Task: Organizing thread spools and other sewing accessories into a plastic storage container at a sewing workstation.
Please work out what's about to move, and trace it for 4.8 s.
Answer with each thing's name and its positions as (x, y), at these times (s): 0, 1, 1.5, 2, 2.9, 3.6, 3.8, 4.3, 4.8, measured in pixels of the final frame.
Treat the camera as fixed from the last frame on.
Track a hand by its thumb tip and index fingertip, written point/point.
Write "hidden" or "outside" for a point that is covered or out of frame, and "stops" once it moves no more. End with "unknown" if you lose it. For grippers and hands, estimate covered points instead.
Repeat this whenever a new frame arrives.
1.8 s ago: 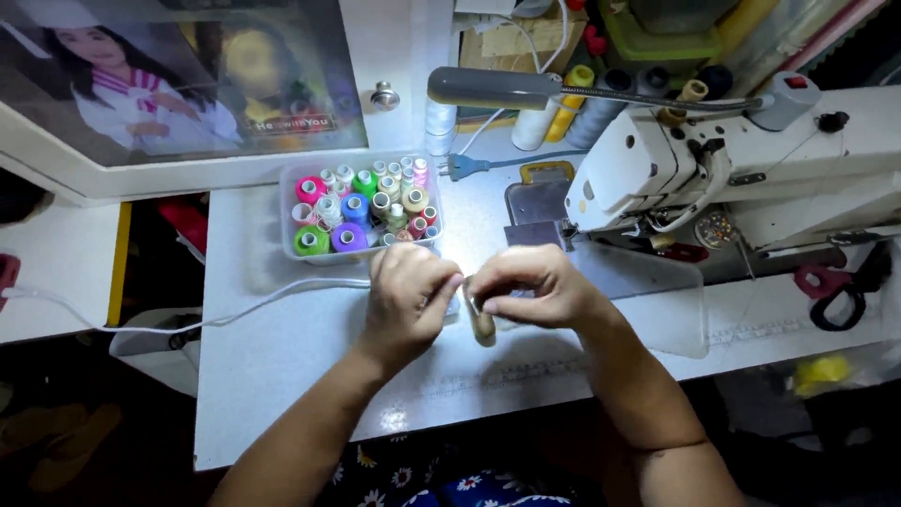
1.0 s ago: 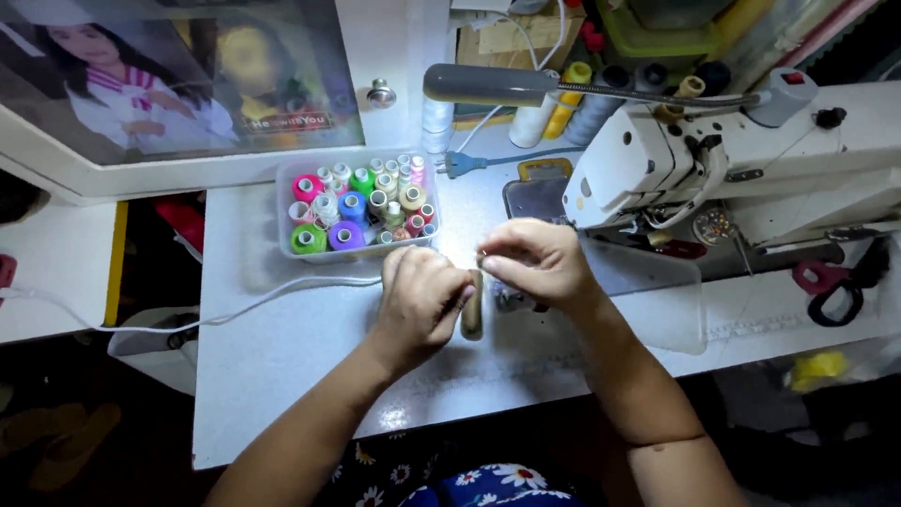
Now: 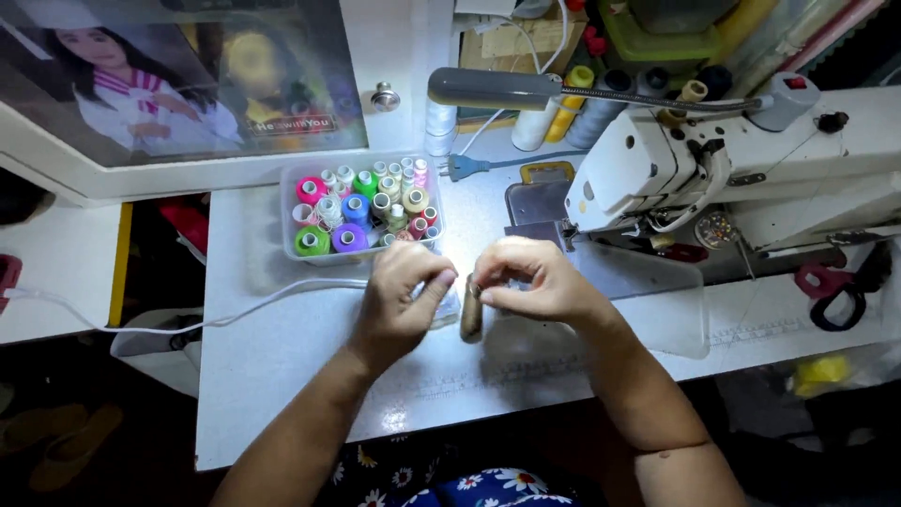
small metal bobbin: (476, 290) (482, 255) (489, 311) (495, 276) (482, 289) (492, 251) (479, 312) (486, 296) (485, 259)
left hand: (453, 272)/(456, 282) (481, 293)/(479, 298) (471, 280)/(473, 290) (482, 292)/(479, 299) (483, 292)/(483, 297) (488, 293)/(493, 294) (469, 280)/(475, 285) (476, 288)/(472, 289) (480, 296)/(475, 293)
right hand: (475, 295)/(472, 287) (485, 259)/(482, 252) (487, 321)/(485, 313) (496, 283)/(494, 272) (479, 291)/(481, 288) (495, 258)/(493, 245) (480, 316)/(478, 312) (482, 305)/(484, 294) (485, 264)/(489, 261)

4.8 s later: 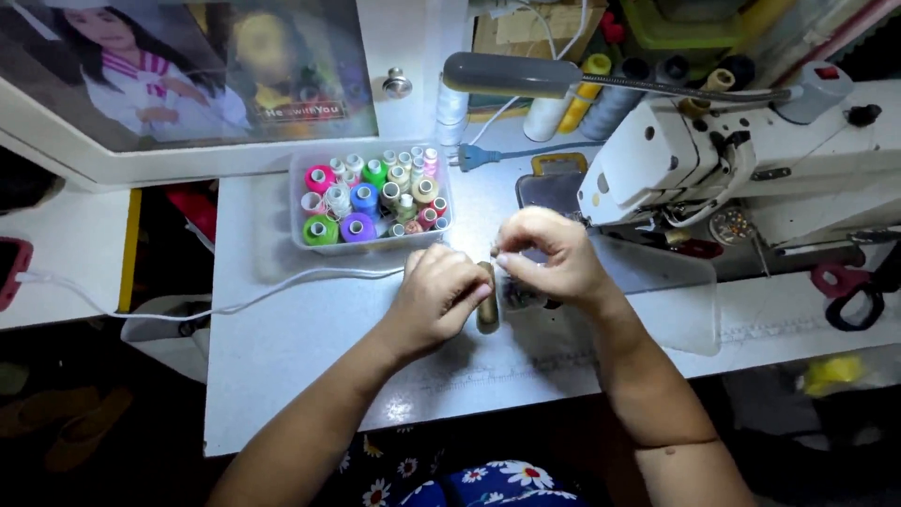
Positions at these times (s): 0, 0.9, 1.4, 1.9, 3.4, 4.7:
small metal bobbin: (496, 252) (489, 279) (495, 308) (497, 273) (490, 261) (503, 250)
left hand: (490, 289)/(485, 286) (480, 275)/(475, 285) (478, 272)/(471, 281) (487, 280)/(476, 287) (485, 284)/(476, 290) (494, 292)/(478, 298)
right hand: (496, 257)/(500, 254) (492, 281)/(490, 276) (491, 318)/(491, 310) (498, 279)/(495, 267) (491, 263)/(490, 256) (506, 255)/(508, 246)

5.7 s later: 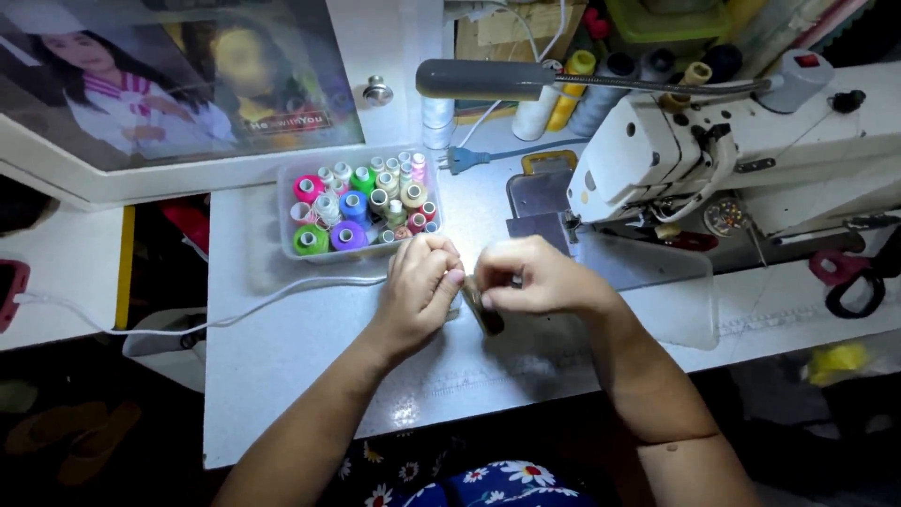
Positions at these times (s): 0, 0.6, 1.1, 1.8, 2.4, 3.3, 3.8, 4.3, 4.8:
small metal bobbin: (481, 299) (494, 255) (488, 248) (488, 289) (487, 245) (479, 273) (484, 280) (490, 288) (488, 272)
left hand: (462, 269)/(456, 280) (473, 279)/(464, 289) (476, 282)/(465, 290) (468, 275)/(459, 283) (474, 279)/(465, 289) (469, 277)/(463, 291) (464, 271)/(460, 285) (465, 271)/(461, 284) (472, 279)/(465, 288)
right hand: (482, 298)/(483, 297) (493, 260)/(505, 255) (490, 249)/(502, 248) (484, 298)/(500, 290) (491, 247)/(504, 252) (480, 275)/(496, 275) (475, 316)/(490, 312) (490, 298)/(507, 291) (491, 277)/(507, 273)

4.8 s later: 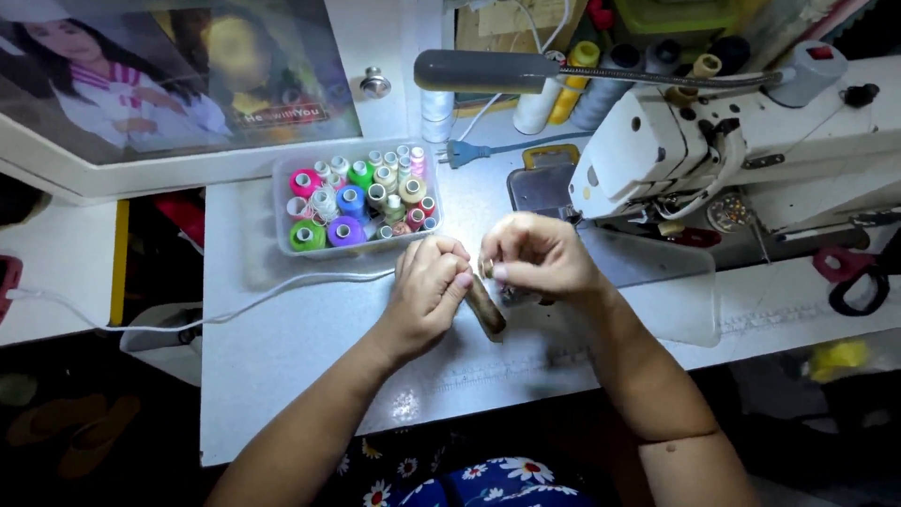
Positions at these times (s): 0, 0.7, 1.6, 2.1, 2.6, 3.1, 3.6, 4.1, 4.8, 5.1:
small metal bobbin: (487, 268) (480, 299) (471, 263) hidden hidden hidden hidden hidden hidden hidden
left hand: (470, 275)/(463, 284) (463, 268)/(457, 280) (477, 276)/(470, 255) (493, 311)/(491, 308) stops
right hand: (490, 273)/(506, 269) (480, 302)/(484, 296) (473, 267)/(479, 261) (420, 205)/(419, 184) (405, 218)/(403, 217) (388, 196)/(385, 181) (400, 177)/(412, 169) (391, 179)/(397, 172) (421, 175)/(425, 162) (395, 207)/(382, 199)

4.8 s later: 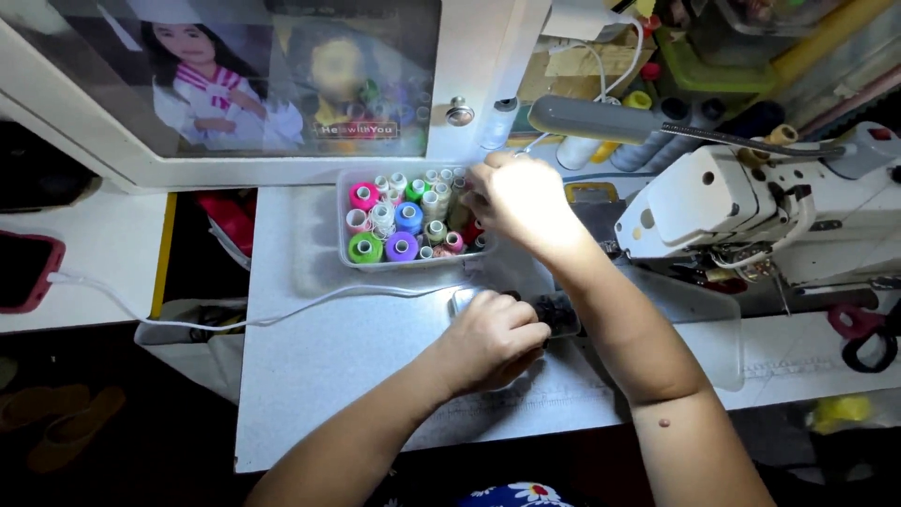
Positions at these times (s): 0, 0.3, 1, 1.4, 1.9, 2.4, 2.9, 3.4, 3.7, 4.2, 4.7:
right hand: (477, 203)/(482, 191) (452, 232)/(441, 224) (452, 208)/(448, 212) (454, 194)/(456, 193) (475, 236)/(458, 248) (458, 242)/(466, 252) (464, 240)/(461, 244) (462, 240)/(466, 227) (485, 215)/(457, 207) (494, 231)/(471, 230) (492, 222)/(488, 221)

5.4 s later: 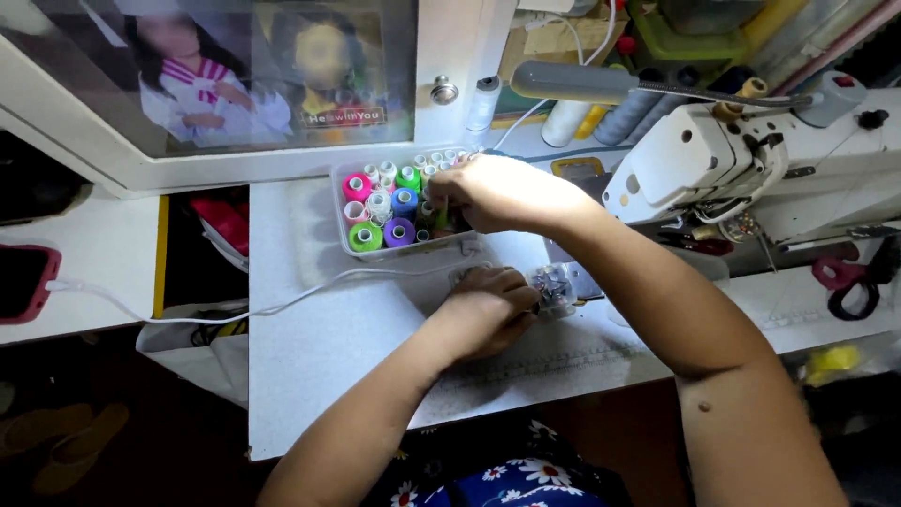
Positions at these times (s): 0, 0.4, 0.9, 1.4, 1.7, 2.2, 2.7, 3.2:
small metal bobbin: hidden hidden hidden hidden hidden (509, 254) (470, 226) (479, 233)
beige thread spool: hidden (468, 188) (468, 188) (457, 179) (455, 175) (466, 183) stops
left hand: (531, 317)/(531, 303) (533, 315)/(528, 306) (532, 315)/(527, 309) (533, 314)/(528, 307) (525, 314)/(524, 307) (515, 262)/(518, 243) (473, 233)/(469, 218) (484, 243)/(478, 227)
right hand: (463, 207)/(445, 206) (484, 214)/(483, 201) (483, 215)/(490, 202) (468, 197)/(483, 188) (463, 197)/(469, 182) (536, 221)/(509, 193) (494, 276)/(482, 272) (483, 267)/(483, 263)

